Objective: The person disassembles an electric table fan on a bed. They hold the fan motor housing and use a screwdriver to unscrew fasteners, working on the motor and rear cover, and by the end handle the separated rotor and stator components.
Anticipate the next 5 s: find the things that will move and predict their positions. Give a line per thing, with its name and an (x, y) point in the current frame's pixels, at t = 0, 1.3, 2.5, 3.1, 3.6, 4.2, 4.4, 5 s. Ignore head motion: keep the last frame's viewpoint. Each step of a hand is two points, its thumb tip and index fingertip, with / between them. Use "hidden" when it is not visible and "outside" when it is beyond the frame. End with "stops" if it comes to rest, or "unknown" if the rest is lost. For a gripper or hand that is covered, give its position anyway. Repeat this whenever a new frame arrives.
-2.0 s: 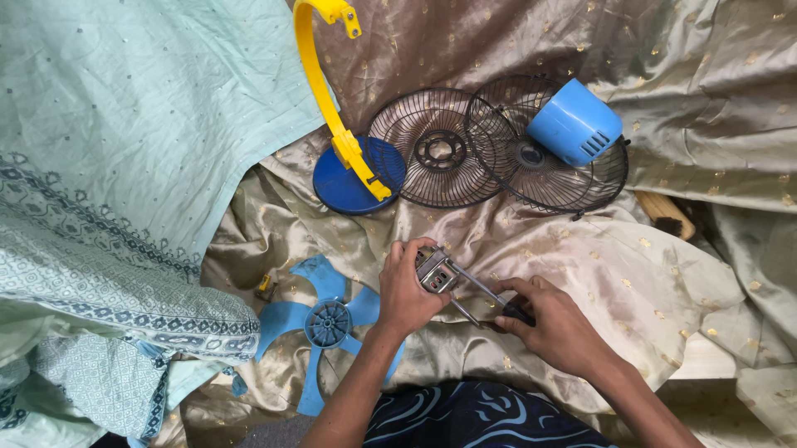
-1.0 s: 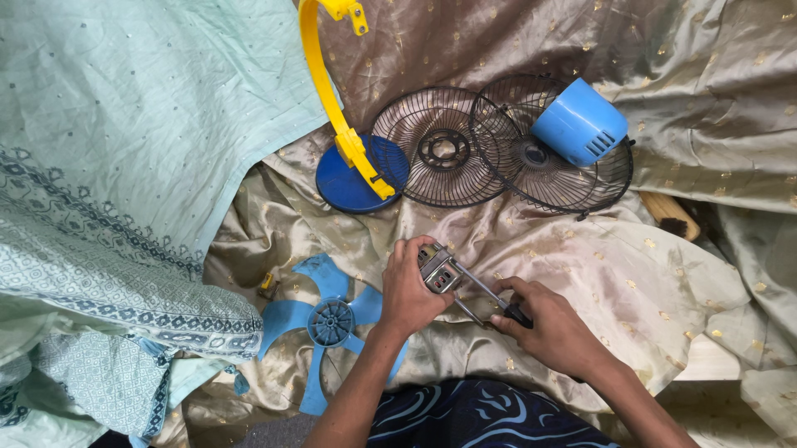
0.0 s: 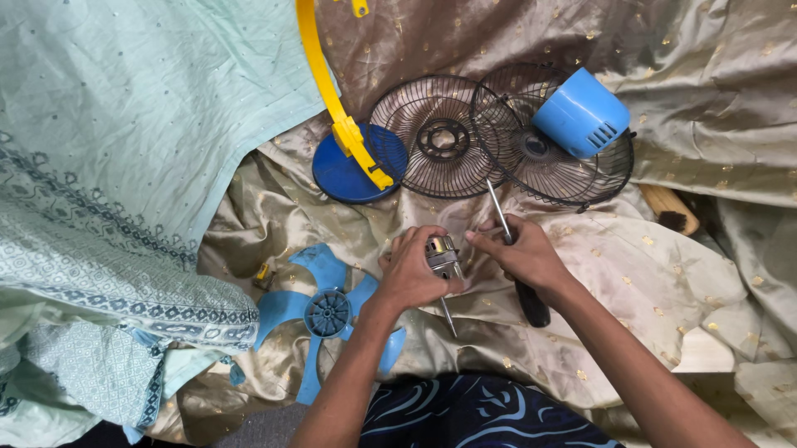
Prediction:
black-handled screwdriver: (512, 246) (499, 224) (500, 226) (544, 225) (499, 232) (502, 237) stops
left hand: (456, 290)/(442, 238) (463, 275)/(446, 242) stops
right hand: (469, 238)/(481, 237) (465, 250)/(465, 220) (465, 222)/(469, 227) (521, 228)/(518, 213) (460, 246)/(464, 227) (461, 239)/(468, 239) (451, 243)/(461, 239) (457, 232)/(467, 234)

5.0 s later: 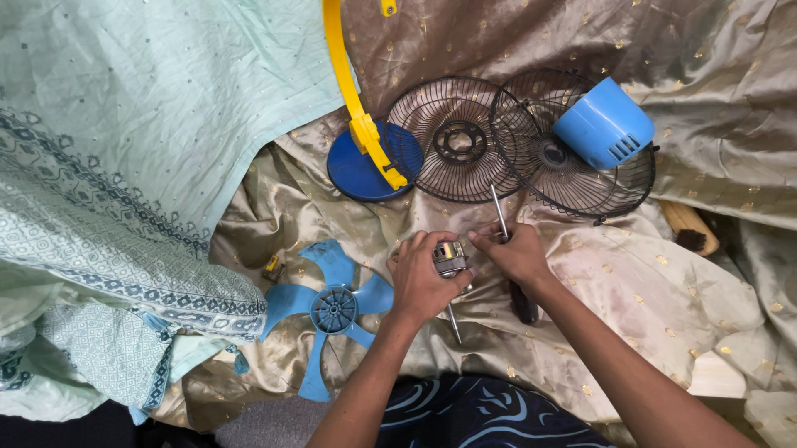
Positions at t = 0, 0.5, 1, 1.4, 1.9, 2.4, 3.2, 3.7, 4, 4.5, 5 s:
black-handled screwdriver: (508, 246) (507, 254) (499, 253) (494, 255) (493, 253) (483, 249) stops
right hand: (467, 235)/(477, 239) (469, 238)/(478, 251) (462, 245)/(469, 248) (454, 244)/(462, 248) (451, 246)/(461, 255) (448, 243)/(465, 250) (447, 247)/(456, 254) (450, 243)/(455, 246) (444, 247)/(455, 253) (448, 246)/(454, 252) (452, 245)/(457, 255)

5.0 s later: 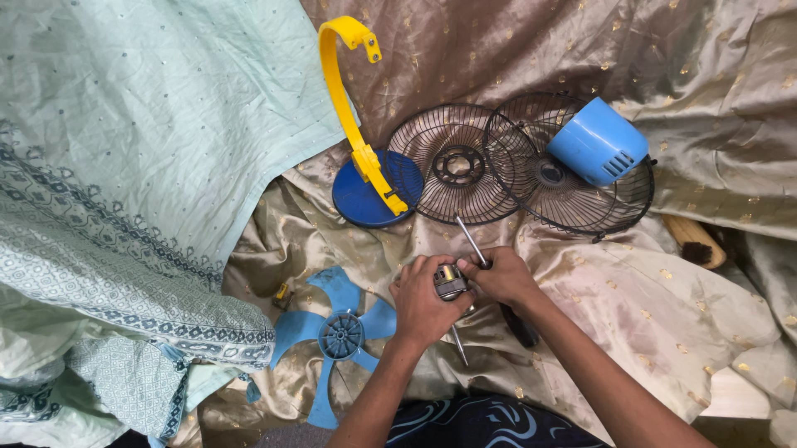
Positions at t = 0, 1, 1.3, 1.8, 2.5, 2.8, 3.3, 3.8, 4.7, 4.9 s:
black-handled screwdriver: (491, 273) (493, 265) (490, 264) (522, 287) (510, 301) (501, 298) (560, 297) (360, 289) (537, 273) (548, 293)
thin metal screw: hidden hidden hidden hidden hidden hidden (510, 283) (323, 279) hidden hidden
left hand: (473, 298)/(451, 262) (476, 298)/(456, 262) (476, 298)/(452, 258) (473, 297)/(463, 275) (463, 279)/(458, 273) (463, 279)/(458, 272) (416, 280)/(413, 267) (341, 321)/(319, 304) (472, 340)/(425, 273) (475, 327)/(438, 265)
right hand: (460, 265)/(466, 274) (460, 274)/(462, 274) (454, 263)/(455, 263) (490, 287)/(486, 289) (474, 298)/(481, 298) (466, 293)/(477, 294) (507, 292)/(515, 306) (324, 283)/(333, 295) (525, 272)/(517, 236) (537, 279)/(540, 262)

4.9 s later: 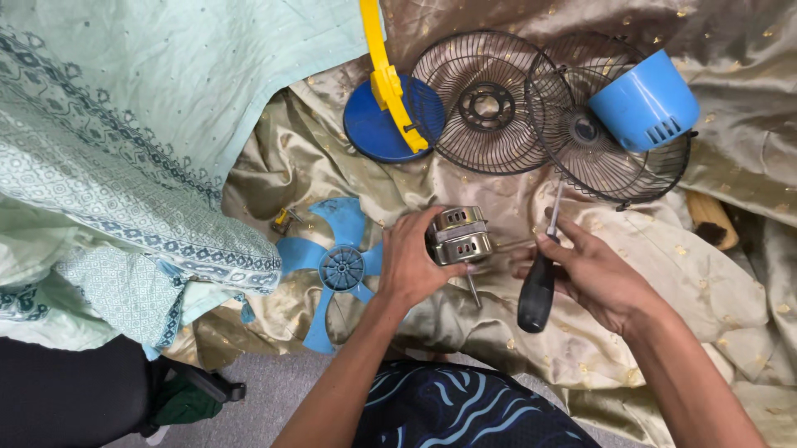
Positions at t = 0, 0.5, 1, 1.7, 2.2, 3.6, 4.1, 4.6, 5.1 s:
metal fan motor: (460, 235) (502, 217) (499, 227) (477, 229) stops
black-handled screwdriver: (548, 251) (541, 276) (542, 282) (530, 287) (529, 286) (527, 294) (528, 295) (516, 294) (537, 279)
left hand: (470, 274)/(442, 209) (510, 242)/(489, 181) (506, 247)/(491, 194) (483, 249)/(469, 198) (488, 250)/(467, 196) (482, 252)/(474, 201) (480, 255)/(476, 202) (476, 253)/(468, 199) (476, 253)/(469, 200)
right hand: (543, 237)/(545, 219) (526, 280)/(542, 274) (538, 294)/(543, 274) (526, 296)/(531, 269) (526, 295)/(529, 271) (535, 289)/(518, 302) (532, 292)/(515, 286) (527, 287)/(505, 297) (534, 300)/(544, 278)

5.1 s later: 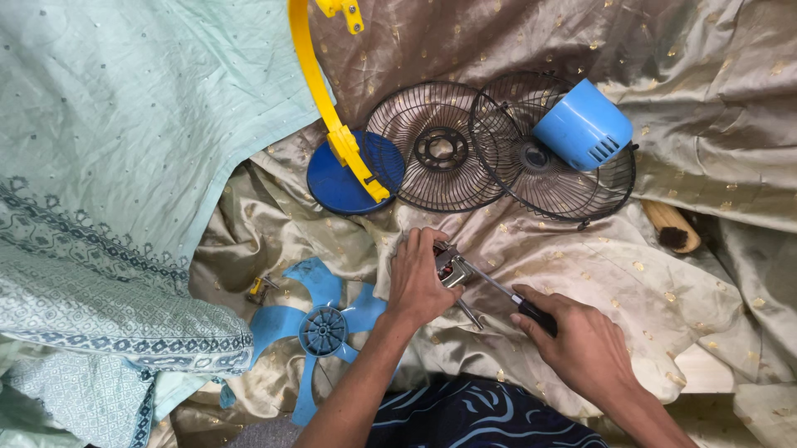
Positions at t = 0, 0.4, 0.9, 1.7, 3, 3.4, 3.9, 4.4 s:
right hand: (525, 328)/(531, 303) (526, 320)/(511, 337) (531, 327)/(514, 318) (534, 327)/(514, 334) (516, 334)/(517, 309) (517, 320)/(502, 317) (519, 314)/(509, 327) (510, 330)/(508, 312)

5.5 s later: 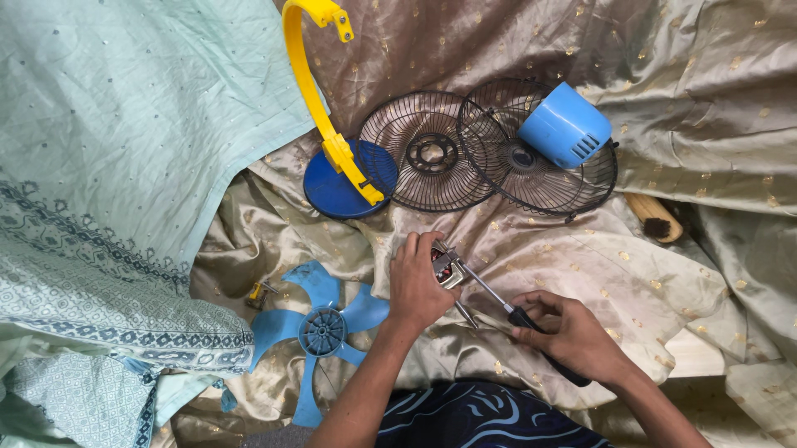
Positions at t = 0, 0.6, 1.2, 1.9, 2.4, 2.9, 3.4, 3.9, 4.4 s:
black-handled screwdriver: (518, 317) (519, 315) (509, 323) (503, 323) (510, 315) (530, 292) (481, 228) (488, 227) (494, 222)
left hand: (458, 287)/(440, 234) (458, 287)/(440, 235) (458, 287)/(440, 234) (456, 286)/(438, 233) (458, 287)/(438, 235) (463, 305)/(450, 245) (466, 277)/(448, 236) stops
right hand: (509, 332)/(512, 307) (507, 331)/(512, 303) (506, 341)/(501, 307) (503, 339)/(496, 303) (507, 312)/(490, 317) (506, 298)/(510, 307) (452, 250)/(471, 251) (462, 262)/(477, 247) (472, 262)/(487, 235)

